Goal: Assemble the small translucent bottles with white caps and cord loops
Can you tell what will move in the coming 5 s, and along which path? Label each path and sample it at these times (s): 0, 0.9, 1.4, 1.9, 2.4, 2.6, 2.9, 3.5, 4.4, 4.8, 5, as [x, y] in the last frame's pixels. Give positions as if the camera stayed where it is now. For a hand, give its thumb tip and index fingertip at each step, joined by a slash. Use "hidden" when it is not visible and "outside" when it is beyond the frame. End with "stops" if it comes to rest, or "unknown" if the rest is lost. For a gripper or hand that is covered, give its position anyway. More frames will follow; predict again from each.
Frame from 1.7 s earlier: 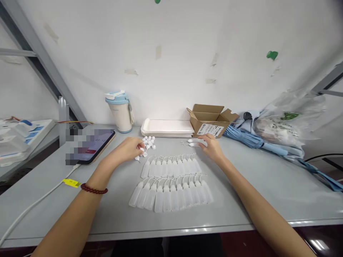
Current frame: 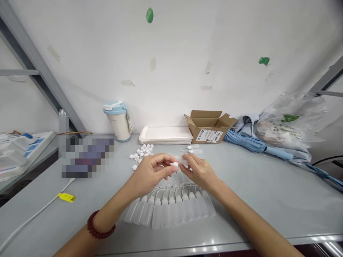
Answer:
translucent bottle with cord loop: [183, 163] [180, 166] [180, 163] [182, 166] [181, 165] [179, 165] [181, 170] [180, 170] [183, 164] [181, 169] [183, 168]
small white cap: [175, 164] [171, 164] [171, 162] [173, 165] [173, 165] [171, 166] [174, 171] [173, 172] [178, 167] [177, 172] [179, 174]
left hand: [176, 166]/[176, 164] [174, 166]/[174, 164] [174, 165]/[172, 160] [174, 164]/[175, 156] [175, 162]/[176, 166] [174, 163]/[173, 170] [174, 168]/[170, 178] [175, 166]/[168, 180] [175, 165]/[172, 177] [181, 173]/[175, 185] [182, 175]/[176, 187]
right hand: [182, 164]/[181, 162] [179, 170]/[179, 166] [179, 168]/[181, 165] [181, 166]/[182, 166] [182, 166]/[182, 166] [181, 166]/[182, 167] [180, 169]/[180, 169] [179, 169]/[177, 169] [186, 156]/[184, 163] [181, 161]/[182, 169] [182, 159]/[184, 169]

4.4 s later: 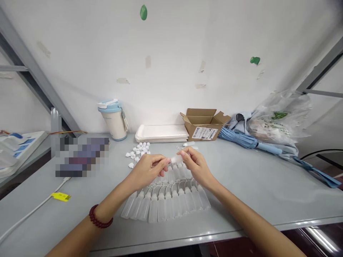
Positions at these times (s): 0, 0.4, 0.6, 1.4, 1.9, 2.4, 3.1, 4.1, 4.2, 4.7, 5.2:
translucent bottle with cord loop: [177, 159] [176, 164] [177, 163] [193, 150] stops
translucent bottle with cord loop: hidden hidden hidden [186, 170] [186, 170] [186, 170] [190, 168] [176, 163] [177, 163] [172, 165] [177, 163]
small white cap: [172, 161] [172, 166] [174, 168] [187, 149] stops
small white cap: hidden [130, 166] [130, 166] [131, 166] [132, 164] [133, 161] [147, 151] [163, 157] [163, 157] [163, 162] [167, 160]
left hand: [170, 160]/[168, 173] [176, 168]/[171, 180] [177, 170]/[172, 181] [130, 169]/[134, 167] [131, 166]/[134, 165] [133, 163]/[132, 163] [150, 153]/[150, 150] [167, 156]/[167, 155] [167, 157]/[167, 158] [168, 160]/[162, 173] [169, 159]/[167, 166]
right hand: [180, 152]/[179, 158] [176, 157]/[177, 164] [177, 154]/[179, 165] [194, 152]/[197, 149] [190, 149]/[189, 146] [194, 148]/[192, 146] [190, 168]/[200, 167] [175, 158]/[171, 170] [176, 159]/[173, 171] [173, 160]/[171, 173] [176, 156]/[174, 170]

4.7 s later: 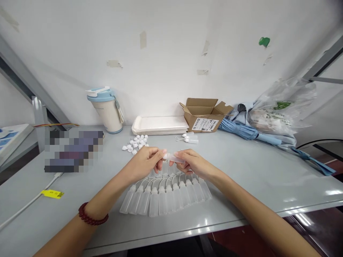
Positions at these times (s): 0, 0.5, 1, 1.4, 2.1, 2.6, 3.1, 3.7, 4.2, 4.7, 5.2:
translucent bottle with cord loop: [173, 158] [178, 155] [174, 156] [178, 157] [178, 155] [179, 156] [179, 155] [179, 158] [179, 156] [177, 153] [177, 157]
small white cap: [163, 155] [168, 153] [168, 156] [172, 156] [172, 155] [173, 156] [172, 155] [173, 160] [174, 158] [171, 154] [171, 157]
left hand: [169, 153]/[162, 166] [170, 152]/[167, 159] [169, 151]/[163, 166] [173, 155]/[171, 160] [172, 151]/[169, 162] [176, 159]/[175, 156] [177, 157]/[175, 161] [175, 158]/[174, 162] [176, 155]/[175, 167] [174, 156]/[172, 162] [174, 156]/[172, 167]
right hand: [174, 153]/[173, 167] [178, 148]/[175, 163] [171, 154]/[171, 158] [175, 148]/[183, 157] [180, 141]/[183, 160] [181, 142]/[185, 161] [183, 142]/[180, 158] [180, 143]/[180, 158] [181, 144]/[181, 156] [180, 147]/[179, 155] [179, 148]/[181, 157]

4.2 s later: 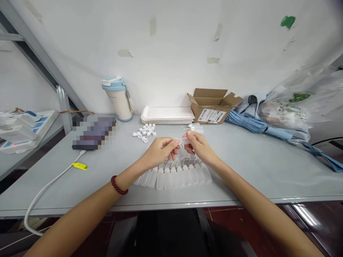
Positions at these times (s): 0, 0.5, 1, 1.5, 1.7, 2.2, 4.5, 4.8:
translucent bottle with cord loop: [184, 142] [182, 139] [182, 142] [184, 142] [183, 141] [181, 143] [196, 131] [201, 132]
small white cap: [178, 143] [176, 139] [176, 141] [179, 144] [178, 143] [175, 142] [193, 129] [196, 130]
left hand: [181, 141]/[179, 152] [179, 141]/[177, 147] [179, 142]/[177, 151] [180, 146]/[176, 154] [179, 140]/[178, 153] [178, 139]/[177, 151] [118, 185]/[132, 186] [153, 129]/[158, 127]
right hand: [186, 131]/[186, 142] [184, 134]/[184, 142] [184, 135]/[185, 144] [184, 132]/[189, 144] [184, 133]/[185, 144] [183, 136]/[184, 145] [197, 136]/[199, 135] [188, 147]/[196, 151]

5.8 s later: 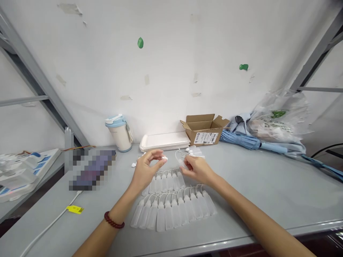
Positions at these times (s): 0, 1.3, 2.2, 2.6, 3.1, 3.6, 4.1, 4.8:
translucent bottle with cord loop: [183, 164] [178, 169] [177, 170] [177, 169] [176, 169] [177, 167] [177, 170] [195, 155]
small white cap: [165, 158] [170, 167] [168, 170] [170, 168] [169, 170] [171, 166] [173, 169] [190, 154]
left hand: [166, 159]/[163, 153] [171, 166]/[170, 164] [172, 164]/[168, 177] [174, 169]/[175, 172] [171, 164]/[167, 180] [173, 166]/[173, 175] [173, 168]/[170, 179] [147, 166]/[148, 168]
right hand: [182, 168]/[187, 169] [176, 171]/[178, 169] [176, 173]/[176, 169] [177, 167]/[176, 169] [176, 172]/[175, 168] [178, 163]/[178, 168] [179, 165]/[177, 172] [195, 154]/[192, 154]

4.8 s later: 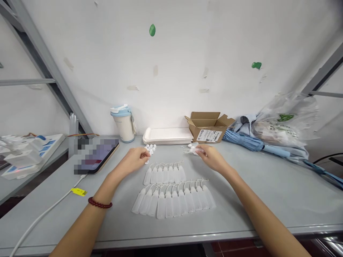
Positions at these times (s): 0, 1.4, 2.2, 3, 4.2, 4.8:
translucent bottle with cord loop: [197, 151] [204, 157] stops
translucent bottle with cord loop: [182, 173] [181, 173] [180, 157] [179, 164] [179, 166] [182, 160]
small white cap: [192, 149] [198, 155] [198, 155] [198, 155] [198, 155] hidden
small white cap: hidden [152, 155] [166, 157] [171, 163] [171, 166] [174, 160]
left hand: [149, 157]/[150, 159] [154, 157]/[151, 159] [170, 158]/[166, 159] [173, 159]/[169, 168] [174, 159]/[170, 178] [174, 157]/[174, 170]
right hand: [197, 150]/[194, 149] [184, 173]/[188, 176] [179, 161]/[181, 158] [181, 164]/[180, 162] [184, 165]/[182, 168] [182, 163]/[182, 161]

